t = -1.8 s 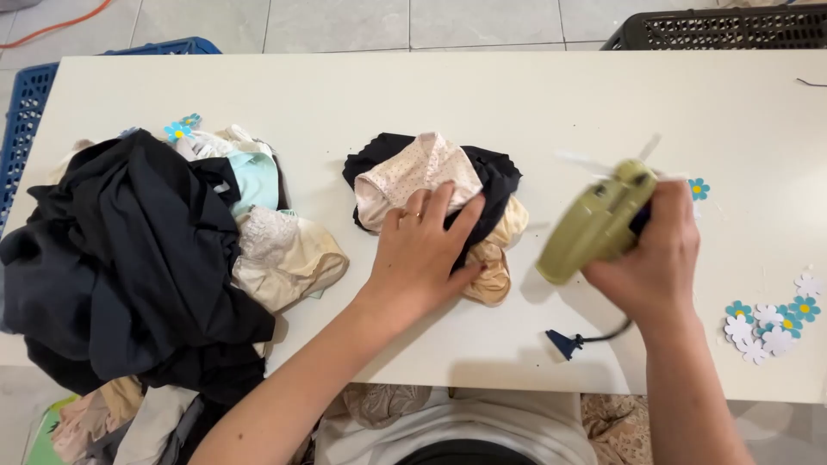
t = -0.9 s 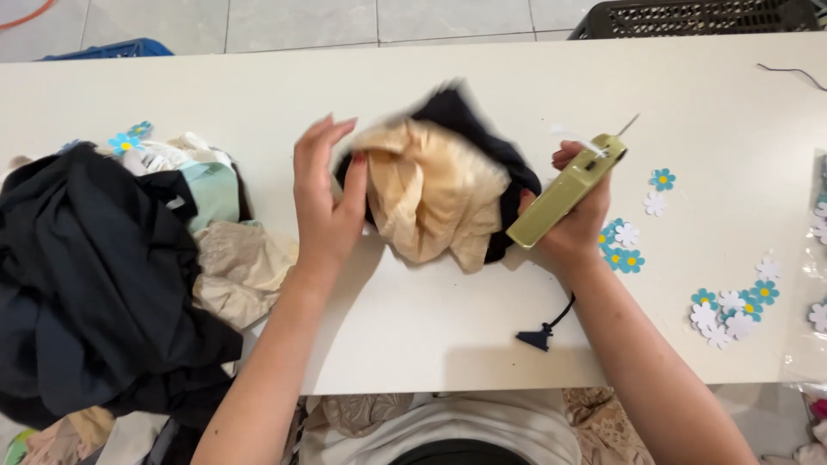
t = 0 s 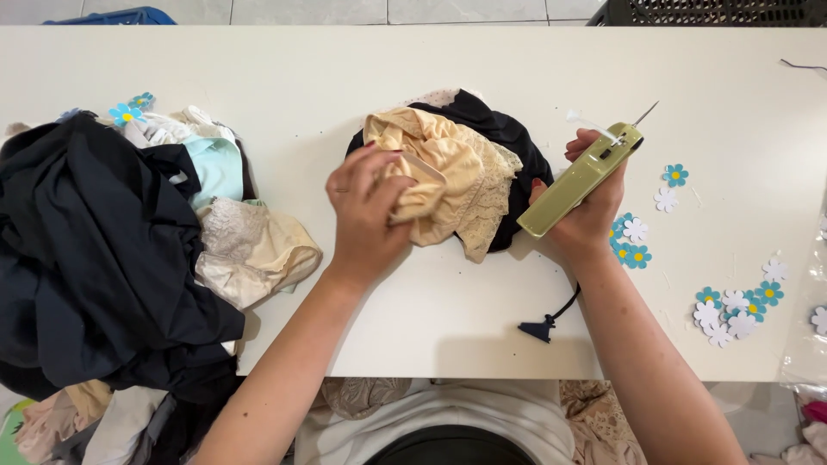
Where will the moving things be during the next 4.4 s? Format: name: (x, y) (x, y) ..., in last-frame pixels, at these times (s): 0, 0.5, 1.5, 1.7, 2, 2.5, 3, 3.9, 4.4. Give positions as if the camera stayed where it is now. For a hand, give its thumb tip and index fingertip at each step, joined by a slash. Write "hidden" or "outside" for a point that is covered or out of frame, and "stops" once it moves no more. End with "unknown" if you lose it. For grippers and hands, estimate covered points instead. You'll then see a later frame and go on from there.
olive green tagging gun: (580, 180) (573, 167) (569, 167) (588, 164) (591, 170) (640, 167) (628, 173) (616, 132) (658, 151)
beige lace-trimmed underwear: (439, 178) (438, 173) (441, 176) (422, 174) (312, 122) (464, 245) (475, 254) (464, 242) (476, 250)
black underwear: (498, 133) (498, 133) (498, 133) (498, 133) (498, 133) (498, 133) (491, 146) (356, 118) (356, 118)
left hand: (430, 197)/(413, 188) (382, 184)/(385, 168) (378, 175)/(377, 156) (350, 150)/(361, 138) (235, 145)/(146, 36) (547, 335)/(547, 288) (432, 131)/(421, 117) (467, 272)/(455, 243) (465, 182)/(465, 209)
right hand: (535, 179)/(583, 134) (533, 170)/(575, 124) (531, 168)/(585, 120) (552, 172)/(588, 129) (554, 173)/(592, 131) (587, 160)/(649, 128) (579, 165)/(644, 128) (582, 157)/(631, 134) (605, 163)/(647, 136)

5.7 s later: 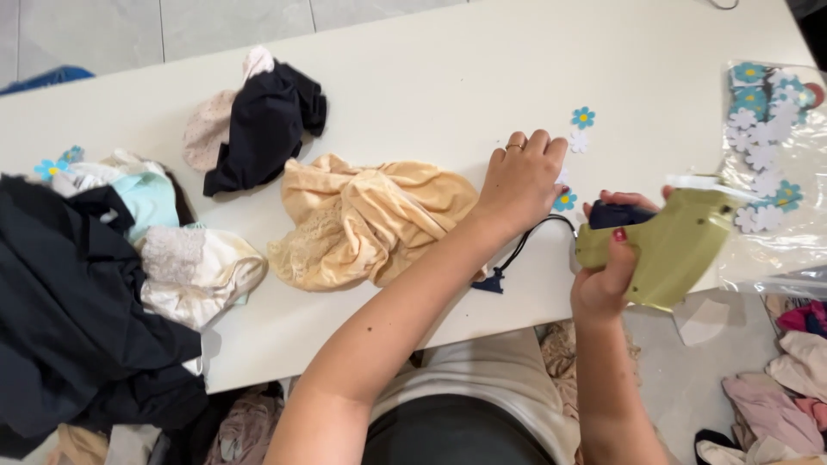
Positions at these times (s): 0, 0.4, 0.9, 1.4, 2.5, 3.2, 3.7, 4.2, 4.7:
olive green tagging gun: (665, 243) (651, 240) (630, 241) (553, 236) (557, 241) (557, 239) (570, 238) (565, 238) (574, 240)
paper flower tag, white side showing: (562, 177) (561, 181) (544, 161) (525, 148) (532, 158) (541, 174) (569, 180) (566, 180) (583, 183)
left hand: (555, 188)/(557, 155) (561, 189)/(563, 169) (549, 154)/(552, 151) (529, 152)/(531, 139) (532, 162)/(530, 151) (538, 173)/(539, 163) (506, 131)/(530, 122) (521, 150)/(550, 157) (407, 193)/(429, 195)
right hand: (621, 229)/(671, 190) (600, 229)/(648, 188) (577, 226)/(604, 197) (551, 222)/(565, 203) (562, 218)/(570, 205) (562, 219)/(571, 207) (570, 220)/(590, 206) (564, 219)/(585, 206) (577, 218)/(595, 206)

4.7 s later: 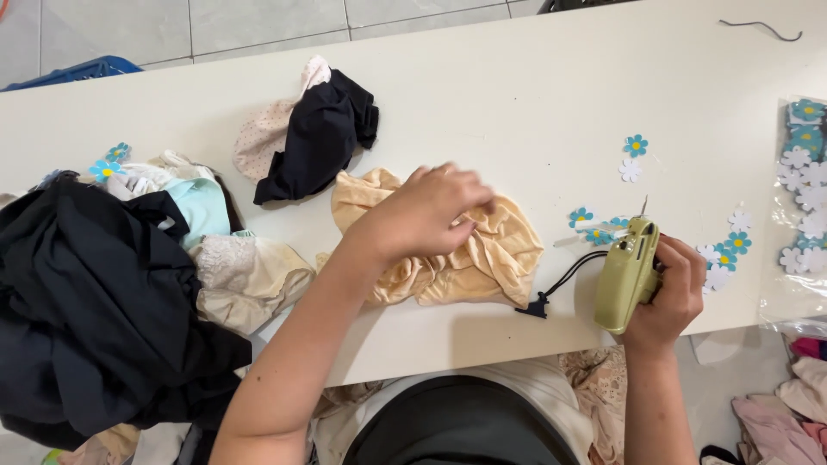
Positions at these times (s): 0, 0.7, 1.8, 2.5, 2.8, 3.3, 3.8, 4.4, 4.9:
olive green tagging gun: (627, 275) (608, 296) (518, 307) (510, 301) (510, 300) (503, 302) (510, 301) (512, 294) (512, 291)
beige lace-trimmed underwear: (439, 254) (432, 244) (369, 224) (360, 223) (362, 222) (369, 219) (367, 216) (355, 210) (349, 211)
paper flower tag, white side showing: (641, 220) (629, 239) (503, 244) (500, 239) (500, 237) hidden hidden hidden hidden
left hand: (468, 221)/(487, 222) (416, 218)/(400, 212) (457, 223)/(494, 200) (483, 228)/(490, 208) (480, 228)/(489, 199) (480, 232)/(492, 218) (475, 238)/(485, 229) (467, 241)/(481, 197) (461, 250)/(480, 194)
right hand: (631, 253)/(653, 244) (588, 263)/(631, 258) (520, 278)/(527, 261) (516, 277)/(523, 258) (516, 278)/(522, 257) (522, 280)/(509, 261) (529, 281)/(515, 261) (514, 262)/(518, 262) (520, 257)/(529, 274)

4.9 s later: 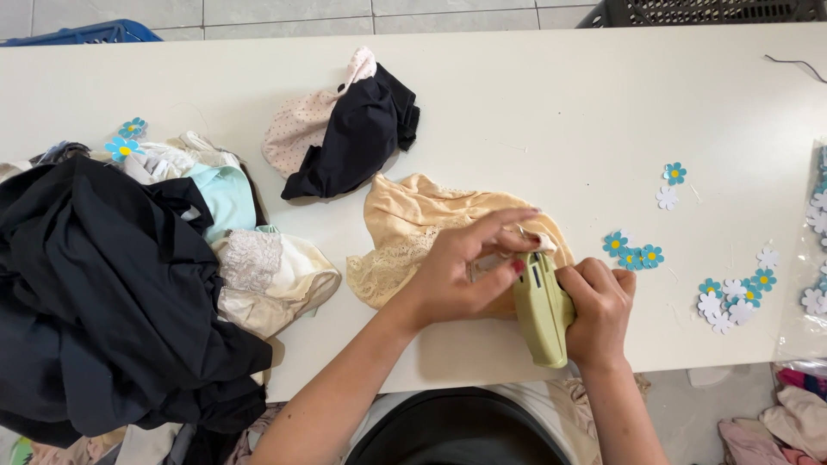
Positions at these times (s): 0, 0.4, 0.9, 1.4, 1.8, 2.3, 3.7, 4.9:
olive green tagging gun: (543, 309) (537, 301) (531, 312) (529, 319) (530, 315) (537, 327) (648, 383) (664, 365)
beige lace-trimmed underwear: (426, 229) (422, 236) (417, 240) (417, 242) (420, 238) (422, 242) hidden (131, 295)
black underwear: (357, 133) (357, 133) (357, 133) (357, 133) (357, 133) (357, 133) (357, 133) (489, 210)
paper flower tag, white side showing: hidden hidden (504, 229) (505, 233) (522, 241) (504, 225) hidden hidden
left hand: (517, 271)/(540, 213) (504, 247)/(503, 195) (489, 224)/(495, 204) (493, 222)/(498, 209) (516, 252)/(514, 207) (490, 229)/(481, 213) unknown
right hand: (554, 275)/(561, 293) (545, 272)/(548, 268) (546, 278)/(547, 270) (545, 278)/(547, 270) (548, 276)/(548, 267) (547, 284)/(550, 275) (578, 299)/(603, 286) (596, 297)/(624, 274)

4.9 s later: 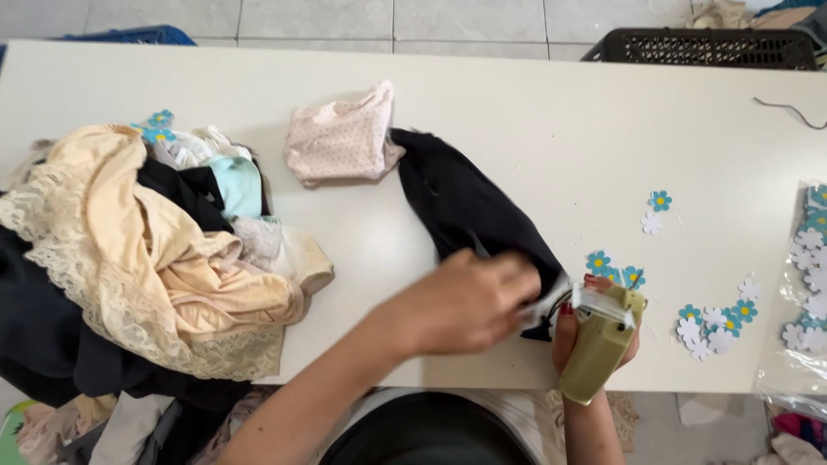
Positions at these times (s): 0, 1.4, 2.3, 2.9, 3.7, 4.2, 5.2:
olive green tagging gun: (598, 346) (616, 258) (591, 243) (591, 243) (591, 243) (591, 243) (705, 246)
black underwear: (476, 217) (470, 244) (476, 218) (532, 274) (468, 235) (468, 237) (477, 255)
left hand: (523, 311)/(517, 295) (464, 149)/(450, 154) (358, 191)/(396, 179) (329, 252)/(372, 223) (464, 322)/(464, 294) (474, 293)/(483, 292) (516, 218)/(519, 196)
right hand: (571, 308)/(600, 288) (616, 293)/(664, 256) (558, 233)/(557, 212) (731, 245)/(734, 224) (485, 322)/(492, 310) (525, 307)/(518, 297) (636, 293)/(728, 246)

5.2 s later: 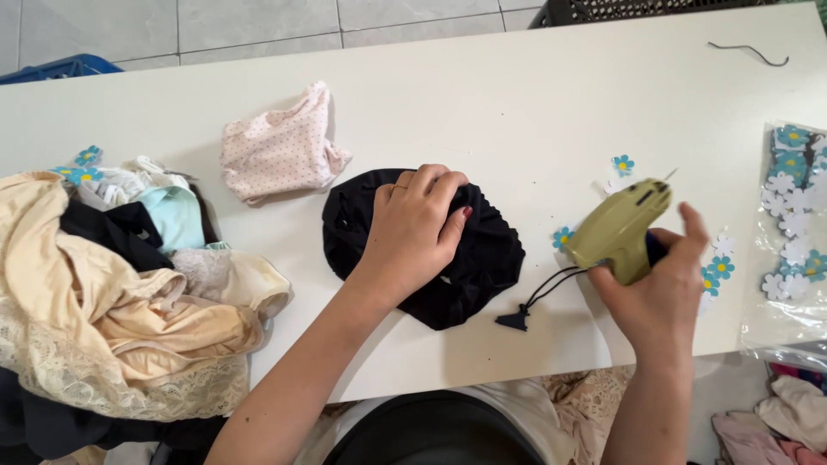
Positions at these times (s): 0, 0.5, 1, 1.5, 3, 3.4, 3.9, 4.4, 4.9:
olive green tagging gun: (620, 230) (783, 293) (752, 314) (751, 289) (479, 243) (480, 244) (492, 251) (527, 302) (492, 320)
black underwear: (433, 252) (413, 240) stops
blue paper flower tag: (623, 164) (623, 164) (625, 163) (627, 162) (511, 170) (513, 175) (540, 189) (617, 226) (589, 241)
left hand: (461, 210)/(462, 186) (514, 184)/(520, 174) (622, 164)/(625, 148) (627, 167)/(635, 166) (515, 173)/(515, 160) (515, 176)/(517, 166) (516, 175)/(524, 165) (412, 184)/(412, 187) (452, 275)/(462, 279)
right hand: (598, 269)/(683, 209) (720, 296)/(783, 257) (637, 296)/(670, 269) (626, 284)/(670, 262) (528, 262)/(549, 223) (531, 260)/(548, 224) (538, 257)/(560, 227) (569, 282)/(595, 254) (550, 297)/(584, 271)

